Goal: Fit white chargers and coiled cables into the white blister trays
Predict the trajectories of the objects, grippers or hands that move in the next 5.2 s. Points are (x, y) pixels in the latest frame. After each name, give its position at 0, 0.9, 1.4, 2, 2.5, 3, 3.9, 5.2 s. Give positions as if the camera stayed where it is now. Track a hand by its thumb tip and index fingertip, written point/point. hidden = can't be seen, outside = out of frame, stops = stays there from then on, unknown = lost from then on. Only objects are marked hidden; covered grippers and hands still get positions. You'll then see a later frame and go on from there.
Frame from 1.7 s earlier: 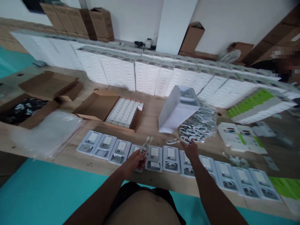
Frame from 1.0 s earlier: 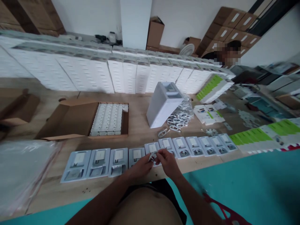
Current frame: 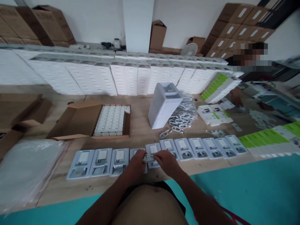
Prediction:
coiled white cable: (149, 158) (150, 160) (156, 153) (156, 161) stops
coiled white cable: (165, 134) (165, 134) (165, 134) (165, 134) (165, 134) (166, 137) (154, 158) (156, 154)
left hand: (144, 164)/(148, 157) (150, 161)/(152, 158) (152, 155)/(155, 148) (151, 170)/(155, 167) (155, 171)/(159, 165) (163, 154)/(157, 149) unknown
right hand: (155, 157)/(154, 158) (154, 159)/(154, 162) (162, 155)/(160, 153) (163, 169)/(158, 164) (171, 142)/(167, 140) (171, 133)/(169, 134) (157, 153)/(158, 155) (159, 149)/(158, 152)

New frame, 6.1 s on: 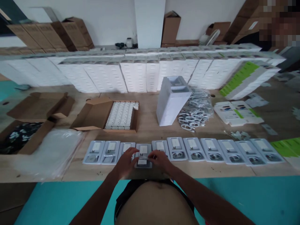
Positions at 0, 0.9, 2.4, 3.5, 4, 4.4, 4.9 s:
coiled white cable: (143, 156) (145, 161) (142, 162) stops
coiled white cable: hidden hidden (178, 142) (153, 145) (148, 144) (147, 142) (123, 151)
left hand: (140, 158)/(142, 152) (140, 166)/(145, 162) (168, 139)/(169, 149) (149, 148)/(151, 150) (149, 144)/(150, 151) (145, 144)/(145, 150) (121, 155)/(124, 154)
right hand: (150, 159)/(149, 158) (178, 140)/(174, 139) (175, 140)/(175, 144) (160, 146)/(160, 149) (151, 142)/(151, 143) (149, 145)/(151, 145) (129, 154)/(128, 153)

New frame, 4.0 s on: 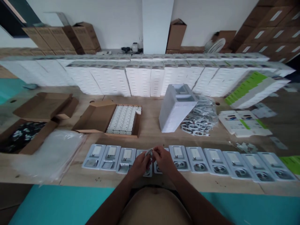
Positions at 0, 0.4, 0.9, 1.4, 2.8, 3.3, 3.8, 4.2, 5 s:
coiled white cable: (150, 154) (149, 152) (126, 160) (126, 168) (128, 164) (125, 164) stops
coiled white cable: hidden hidden hidden hidden hidden hidden (211, 126) (175, 151) (128, 160)
left hand: (150, 153)/(151, 160) (147, 153)/(146, 158) (121, 163)/(124, 162) (123, 173)/(124, 167) (119, 171)/(127, 168) unknown
right hand: (153, 151)/(152, 152) (151, 154)/(153, 154) (129, 162)/(128, 161) (136, 161)/(138, 160) (133, 169)/(132, 162) (207, 126)/(205, 124) (209, 127)/(210, 130) (183, 159)/(180, 161) (130, 155)/(131, 158)

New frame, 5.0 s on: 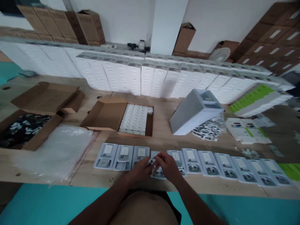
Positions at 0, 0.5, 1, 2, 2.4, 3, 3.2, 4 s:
coiled white cable: (152, 162) (142, 154) (135, 155) (137, 158) (130, 157) (122, 164) (124, 162) (121, 165)
left hand: (154, 167)/(153, 167) (136, 160)/(138, 159) (133, 160)/(136, 157) (134, 161)/(135, 163) (123, 159)/(130, 156) (118, 170)/(121, 168) (119, 168)/(120, 168) (117, 171)/(121, 169)
right hand: (156, 156)/(156, 160) (145, 158)/(144, 152) (140, 153)/(139, 154) (139, 156)/(141, 157) (134, 159)/(132, 157) (128, 167)/(126, 166) (133, 160)/(132, 158) (124, 170)/(125, 169)

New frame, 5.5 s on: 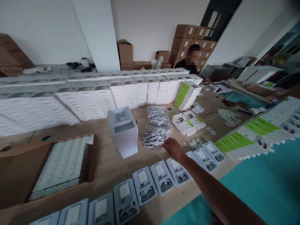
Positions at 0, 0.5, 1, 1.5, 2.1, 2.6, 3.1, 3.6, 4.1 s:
coiled white cable: (159, 144) outside outside outside outside outside outside outside outside
right hand: (164, 147)/(162, 148) outside outside outside outside outside outside outside outside

